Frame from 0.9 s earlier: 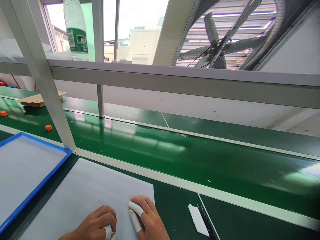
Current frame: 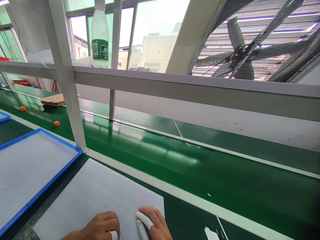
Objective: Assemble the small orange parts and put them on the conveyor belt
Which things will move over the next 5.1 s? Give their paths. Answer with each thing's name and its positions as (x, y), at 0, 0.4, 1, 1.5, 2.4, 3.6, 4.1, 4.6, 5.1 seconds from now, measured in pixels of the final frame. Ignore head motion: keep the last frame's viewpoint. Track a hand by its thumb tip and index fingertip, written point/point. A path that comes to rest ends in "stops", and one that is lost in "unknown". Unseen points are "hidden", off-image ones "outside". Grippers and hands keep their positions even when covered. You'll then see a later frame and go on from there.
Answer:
small orange plastic part: hidden hidden hidden outside outside (272, 222) outside outside (109, 235)
left hand: outside (116, 224)/(126, 221) (118, 230)/(126, 220) (116, 226)/(124, 229) (131, 214)/(140, 218) (122, 214)/(126, 218) (141, 218)/(147, 211) (119, 219)/(127, 200) (124, 220)/(127, 215)

